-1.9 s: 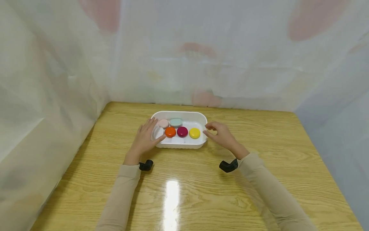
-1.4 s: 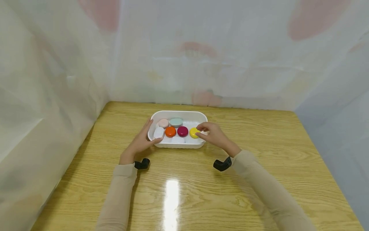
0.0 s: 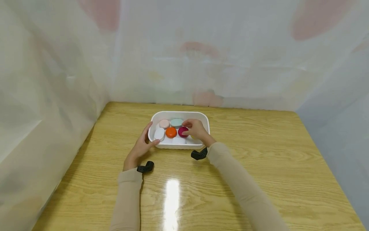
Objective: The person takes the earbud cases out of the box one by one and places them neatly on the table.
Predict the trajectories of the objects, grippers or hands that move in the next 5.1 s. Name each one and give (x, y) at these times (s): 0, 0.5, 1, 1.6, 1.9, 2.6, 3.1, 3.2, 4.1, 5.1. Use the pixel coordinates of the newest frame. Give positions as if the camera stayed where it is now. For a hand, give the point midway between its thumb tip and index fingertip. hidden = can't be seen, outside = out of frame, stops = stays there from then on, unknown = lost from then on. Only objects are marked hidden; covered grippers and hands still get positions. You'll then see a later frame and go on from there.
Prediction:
round magenta earbud case: (183, 132) (183, 132) (183, 131) (185, 129) (189, 129) (200, 128) (210, 127) (211, 127) (220, 131) (222, 133)
right hand: (181, 129) (181, 132) (180, 131) (183, 130) (187, 130) (199, 129) (208, 127) (210, 127) (220, 130) (221, 133)

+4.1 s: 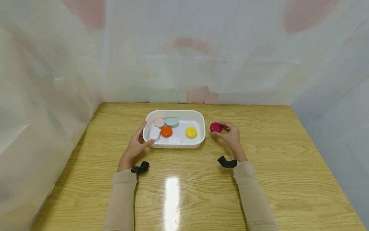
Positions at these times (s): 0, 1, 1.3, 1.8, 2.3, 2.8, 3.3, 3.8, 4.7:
right hand: (215, 127) (217, 130) (217, 130) (218, 130) (218, 129) (220, 126) (216, 124) (207, 124) (192, 125)

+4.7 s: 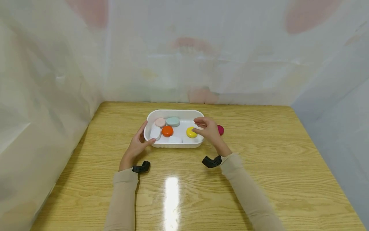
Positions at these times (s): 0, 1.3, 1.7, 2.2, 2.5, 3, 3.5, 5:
round yellow earbud case: (191, 132) (187, 132) (186, 133) (186, 133) (185, 133) (184, 130) (185, 129) (210, 127)
right hand: (193, 125) (184, 129) (183, 129) (184, 133) (183, 134) (182, 130) (182, 129) (208, 127)

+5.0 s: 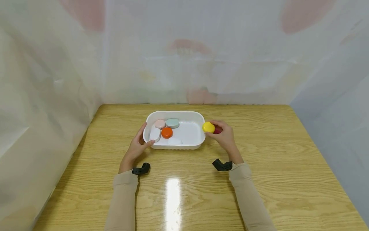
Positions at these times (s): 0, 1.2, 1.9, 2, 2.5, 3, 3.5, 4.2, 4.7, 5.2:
round yellow earbud case: (209, 128) (229, 128) (232, 130) stops
right hand: (207, 128) (229, 128) (232, 130) (232, 130) (232, 129) (232, 130) (235, 128) (218, 125) (200, 129) (188, 131)

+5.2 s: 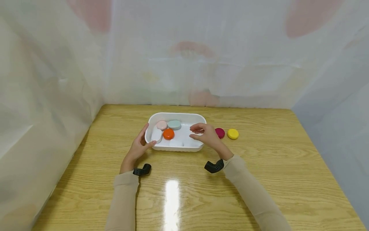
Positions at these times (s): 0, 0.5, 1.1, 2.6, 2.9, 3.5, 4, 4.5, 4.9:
white rectangular earbud case: (176, 144) (176, 144) (176, 144) (175, 140) (175, 140) (174, 137) (179, 132) (192, 131) (201, 131)
right hand: (189, 133) (178, 136) (173, 141) (173, 141) (173, 140) (173, 138) (180, 134) (191, 133) (202, 132)

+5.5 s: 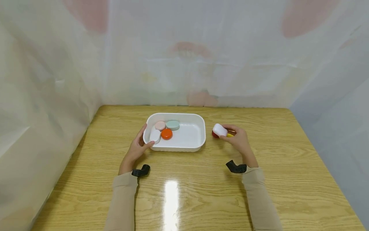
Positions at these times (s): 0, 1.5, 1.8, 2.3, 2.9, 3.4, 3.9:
white rectangular earbud case: (220, 130) (245, 134) stops
right hand: (221, 131) (246, 135) (247, 135) (247, 136) (243, 127) (229, 126) (206, 128)

